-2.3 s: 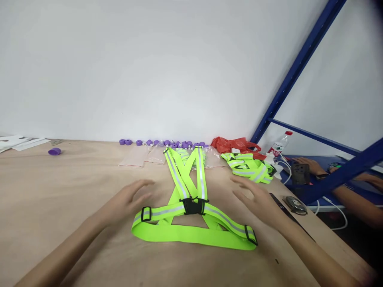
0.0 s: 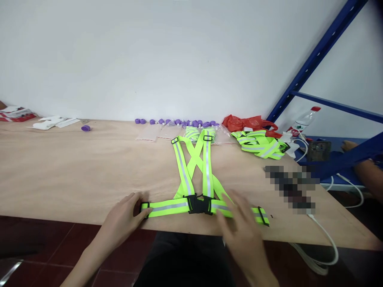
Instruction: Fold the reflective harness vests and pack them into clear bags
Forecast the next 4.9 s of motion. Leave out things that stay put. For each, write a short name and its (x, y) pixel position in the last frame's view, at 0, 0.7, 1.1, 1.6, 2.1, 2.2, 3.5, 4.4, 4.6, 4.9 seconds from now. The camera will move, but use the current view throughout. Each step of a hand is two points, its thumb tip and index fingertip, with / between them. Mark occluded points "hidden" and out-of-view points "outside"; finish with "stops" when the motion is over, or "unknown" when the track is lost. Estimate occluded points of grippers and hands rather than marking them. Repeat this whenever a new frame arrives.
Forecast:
neon reflective harness vest: (197, 183) (198, 184) (199, 182) (202, 176) (204, 177) (203, 178) (205, 180) (194, 170) (194, 169) (195, 166)
left hand: (150, 205)/(146, 205) (159, 211)/(154, 195) (171, 206)/(167, 198) (206, 201)/(202, 188) (221, 214)/(225, 199) (220, 214)/(225, 199) (212, 224)/(222, 204) (208, 213)/(214, 209) unknown
right hand: (221, 213)/(218, 194) (167, 235)/(164, 208) (164, 232)/(169, 210) (189, 229)/(189, 210) (195, 235)/(190, 222) (204, 238)/(194, 226) (270, 199)/(269, 183) (188, 196)/(184, 183) (186, 201)/(182, 188) (186, 205)/(179, 191)

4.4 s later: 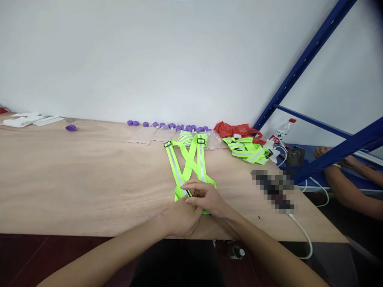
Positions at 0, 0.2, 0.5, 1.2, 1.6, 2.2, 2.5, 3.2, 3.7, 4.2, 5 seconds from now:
neon reflective harness vest: (189, 174) (190, 173) (191, 171) (190, 171) (192, 174) (193, 178) (193, 179) (195, 198) (194, 194) (194, 188) (195, 207)
right hand: (184, 201)/(180, 188) (183, 206)/(178, 192) (182, 210)/(175, 196) (189, 198)/(186, 184) (183, 206)/(180, 192) (195, 205)/(183, 199) (210, 212)/(201, 206) (216, 240)/(206, 231) (216, 227)/(207, 219) (210, 201)/(207, 195) (216, 237)/(204, 225)

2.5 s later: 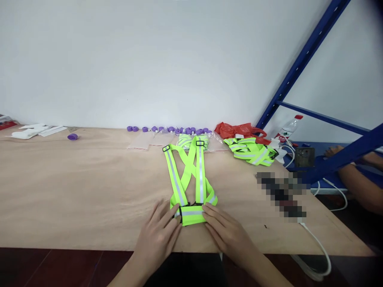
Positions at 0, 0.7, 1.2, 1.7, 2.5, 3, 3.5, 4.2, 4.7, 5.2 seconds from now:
neon reflective harness vest: (190, 187) (192, 208) (191, 203) (192, 196) (193, 218) (193, 205) (193, 201) (193, 197) (194, 199) (196, 208)
left hand: (177, 225)/(182, 221) (173, 252)/(179, 243) (173, 240)/(183, 233) (178, 205)/(180, 206) (176, 253)/(185, 241) (183, 227)/(184, 231) (183, 209)/(186, 202) (185, 209)/(188, 201) (180, 225)/(189, 200) (181, 235)/(188, 213)
right hand: (209, 223)/(199, 216) (216, 256)/(205, 245) (216, 241)/(205, 232) (209, 210)/(206, 204) (216, 253)/(203, 238) (209, 233)/(207, 231) (208, 212)/(203, 197) (201, 223)/(202, 195) (217, 227)/(208, 221) (211, 239)/(205, 221)

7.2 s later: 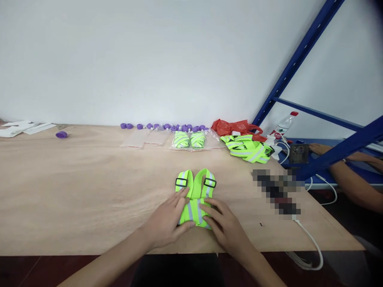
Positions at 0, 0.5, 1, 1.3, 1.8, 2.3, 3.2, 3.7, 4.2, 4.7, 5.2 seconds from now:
neon reflective harness vest: (196, 201) (194, 222) (195, 215) (194, 211) (199, 209) (197, 209) (202, 206) (206, 207) (205, 203) (194, 195) (189, 182)
left hand: (192, 224)/(192, 203) (181, 256)/(194, 225) (188, 228)/(187, 222) (192, 203)/(190, 206) (190, 198)/(192, 195) (196, 192)/(197, 191) (196, 202)/(196, 193) (195, 204)/(197, 199) (197, 198)/(201, 195) (195, 190)/(196, 185) (192, 176)/(188, 170)
right hand: (208, 215)/(199, 207) (206, 251)/(199, 234) (205, 226)/(200, 224) (207, 203)/(202, 199) (206, 199)/(205, 187) (202, 200)/(200, 187) (205, 208)/(203, 191) (221, 197)/(218, 181) (205, 189)/(204, 191) (203, 200)/(189, 189) (187, 190)/(183, 175)

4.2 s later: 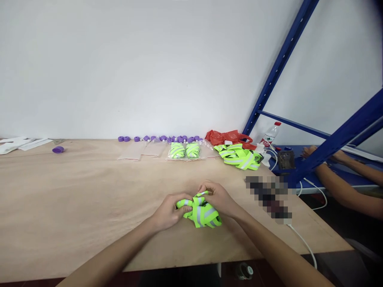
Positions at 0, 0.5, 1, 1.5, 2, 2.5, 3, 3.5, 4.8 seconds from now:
neon reflective harness vest: (201, 211) (190, 204) (185, 191) (182, 186) (182, 188) (183, 188) (183, 187) (185, 188) (204, 171)
clear zip bag: (153, 149) (153, 149) (153, 149) (153, 149) (153, 149) (158, 148) (160, 140) (180, 151) (188, 150)
left hand: (193, 207)/(197, 204) (191, 199)/(192, 194) (188, 185)/(184, 180) (150, 156)/(150, 149) (146, 155)/(148, 150) (150, 152)/(152, 152) (153, 145)/(157, 143) (172, 156)/(182, 148) (196, 165)/(197, 168)
right hand: (201, 197)/(200, 199) (199, 209)/(185, 198) (183, 200)/(180, 185) (184, 192)/(178, 181) (183, 196)/(177, 183) (182, 197)/(178, 182) (183, 195)/(178, 181) (187, 195)/(180, 180) (201, 177)/(205, 156)

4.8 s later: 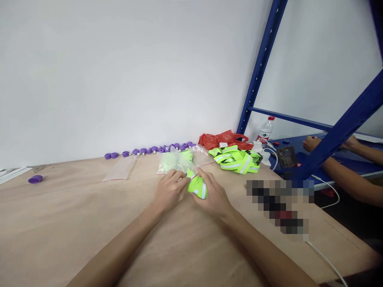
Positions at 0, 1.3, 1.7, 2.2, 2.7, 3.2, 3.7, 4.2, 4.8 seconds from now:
neon reflective harness vest: (197, 185) (190, 184) (184, 178) (177, 174) (178, 175) (179, 173) (181, 169) (189, 175) (193, 176)
clear zip bag: (177, 163) (182, 175) (174, 171) (170, 168) (178, 174) (181, 175) (183, 171) (190, 177) (193, 178)
left hand: (186, 180)/(189, 183) (202, 193)/(199, 185) (190, 181)/(186, 176) (188, 177)/(187, 171) (200, 190)/(197, 190) (194, 183)/(194, 181) (195, 181)/(195, 180) (200, 198)/(199, 184) (193, 195)/(192, 189)
right hand: (195, 192)/(196, 167) (194, 198)/(195, 168) (192, 198)/(197, 167) (189, 193)/(191, 174) (196, 191)/(191, 176) (195, 191)/(191, 196) (197, 190)/(195, 194) (194, 189)/(191, 185) (193, 189)/(198, 198)

